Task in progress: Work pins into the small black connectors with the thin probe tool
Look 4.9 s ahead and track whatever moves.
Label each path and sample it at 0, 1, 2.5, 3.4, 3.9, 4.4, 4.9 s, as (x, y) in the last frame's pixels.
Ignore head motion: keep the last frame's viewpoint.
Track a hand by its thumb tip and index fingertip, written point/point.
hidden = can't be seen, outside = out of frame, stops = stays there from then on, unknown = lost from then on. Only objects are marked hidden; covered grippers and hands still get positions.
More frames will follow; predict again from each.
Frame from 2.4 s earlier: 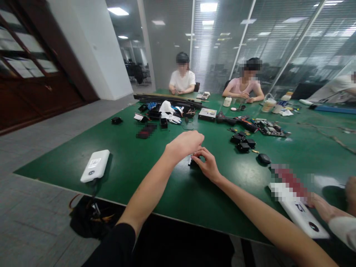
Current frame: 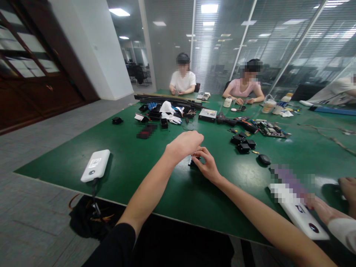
left hand: (200, 146)/(197, 145) (201, 147)/(199, 145) (201, 147)/(199, 145) (201, 146)/(198, 145) (201, 146)/(198, 146) (204, 145)/(200, 144) (208, 147)/(204, 146)
right hand: (193, 158)/(192, 156) (194, 157)/(191, 157) (195, 157)/(196, 158) (195, 156)/(191, 157) (195, 157)/(191, 157) (192, 161)/(193, 157) (201, 160)/(198, 158)

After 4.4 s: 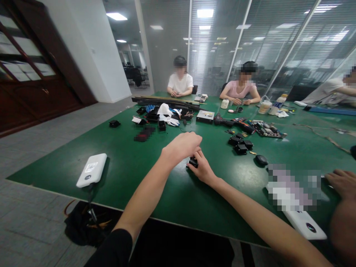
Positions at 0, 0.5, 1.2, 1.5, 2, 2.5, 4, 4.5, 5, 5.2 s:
thin probe tool with purple handle: hidden hidden hidden hidden hidden hidden hidden hidden (203, 149) (215, 146)
left hand: (200, 148)/(196, 147) (204, 149)/(201, 149) (207, 149)/(203, 148) (206, 150)/(203, 148) (205, 149)/(203, 148) (203, 148)/(202, 149) (207, 150)/(201, 149) (206, 150)/(201, 150) (196, 155)/(200, 145) (190, 162)/(200, 153)
right hand: (189, 164)/(190, 159) (198, 162)/(195, 161) (198, 160)/(195, 161) (197, 160)/(195, 161) (196, 160)/(196, 161) (197, 159)/(194, 161) (197, 159)/(198, 158) (196, 159)/(198, 159) (201, 156)/(199, 157) (211, 150)/(209, 152)

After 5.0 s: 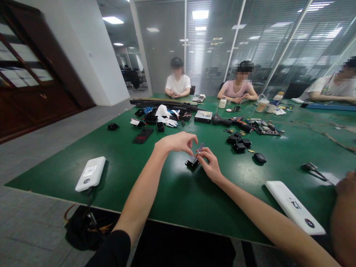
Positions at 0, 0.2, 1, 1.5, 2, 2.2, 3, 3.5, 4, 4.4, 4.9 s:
small black connector: (192, 164) (194, 162) (194, 156) (195, 158) stops
thin probe tool with purple handle: (200, 149) (212, 145) (214, 145) (212, 143) (207, 146) (207, 145) (208, 148) (205, 150) (210, 147) (208, 148) (206, 149)
left hand: (193, 155)/(197, 145) (188, 162)/(198, 153) (193, 158)/(195, 151) (188, 157)/(196, 152) (187, 158)/(199, 158) (187, 158)/(199, 159) (191, 163)/(199, 157) (198, 162)/(198, 157) (193, 158)/(204, 150) stops
right hand: (198, 157)/(196, 157) (208, 150)/(206, 152) (210, 149)/(208, 150) (208, 148)/(207, 146) (204, 150)/(204, 149) (204, 150)/(204, 149) (206, 152)/(205, 155) (204, 154)/(203, 157) (208, 150)/(207, 150) (205, 151)/(205, 150) (203, 152)/(204, 152)

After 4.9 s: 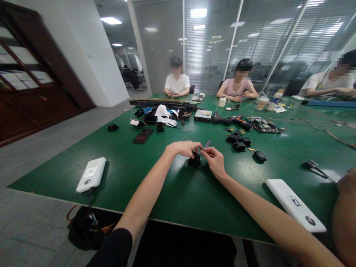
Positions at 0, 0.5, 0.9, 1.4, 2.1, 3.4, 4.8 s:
thin probe tool with purple handle: (205, 148) (206, 146) (207, 146) (205, 146) (207, 146) (221, 138) (207, 157)
left hand: (193, 158)/(202, 150) (193, 158)/(202, 150) (192, 158)/(202, 151) (193, 159)/(202, 151) (193, 158)/(203, 150) (196, 156)/(204, 145) (186, 165)/(189, 142)
right hand: (202, 151)/(203, 151) (204, 150)/(203, 149) (205, 150)/(203, 148) (203, 151)/(203, 150) (204, 150)/(204, 151) (219, 139)/(216, 139) (198, 159)/(203, 158)

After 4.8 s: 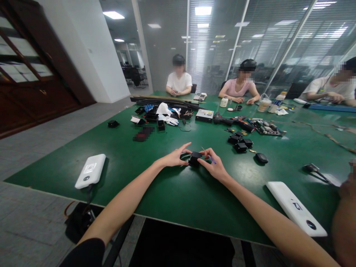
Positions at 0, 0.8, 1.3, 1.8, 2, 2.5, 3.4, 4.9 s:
small black connector: (195, 159) (195, 159) (195, 159) (195, 160) (195, 160) (195, 160) (201, 158) (226, 143)
thin probe tool with purple handle: (210, 157) (207, 158) (208, 159) (212, 160) (212, 161) (213, 161) (211, 157) (228, 138)
left hand: (188, 165)/(192, 141) (189, 166)/(193, 144) (190, 163)/(194, 149) (190, 159)/(191, 154) (191, 160)/(191, 155) (190, 158)/(192, 154) (197, 157)/(199, 154) (120, 113)/(109, 118)
right hand: (201, 158)/(206, 158) (199, 161)/(205, 160) (199, 162)/(205, 161) (203, 161)/(209, 161) (202, 161)/(209, 161) (204, 160)/(209, 161) (203, 161)/(208, 158) (223, 138)/(225, 137)

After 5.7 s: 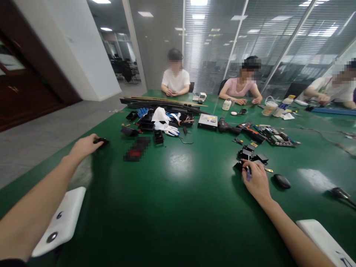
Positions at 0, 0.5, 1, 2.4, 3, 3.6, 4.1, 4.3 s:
small black connector: (239, 167) (243, 169) (246, 171) stops
thin probe tool with purple handle: (248, 170) (259, 195) (252, 200) (235, 219) (236, 221) (234, 222) (232, 222) (227, 220)
small black connector: (101, 142) (152, 185) (200, 189) (203, 196) stops
left hand: (104, 143)/(98, 139) (158, 216)/(158, 203) (215, 215)/(223, 204) (214, 235)/(233, 224) (213, 236)/(233, 226) (210, 239)/(234, 229) (224, 242)/(238, 233) (250, 256)/(261, 238)
right hand: (244, 170)/(244, 167) (253, 191)/(247, 185) (241, 205)/(231, 203) (230, 233)/(228, 234) (231, 233)/(228, 235) (228, 238)/(228, 233) stops

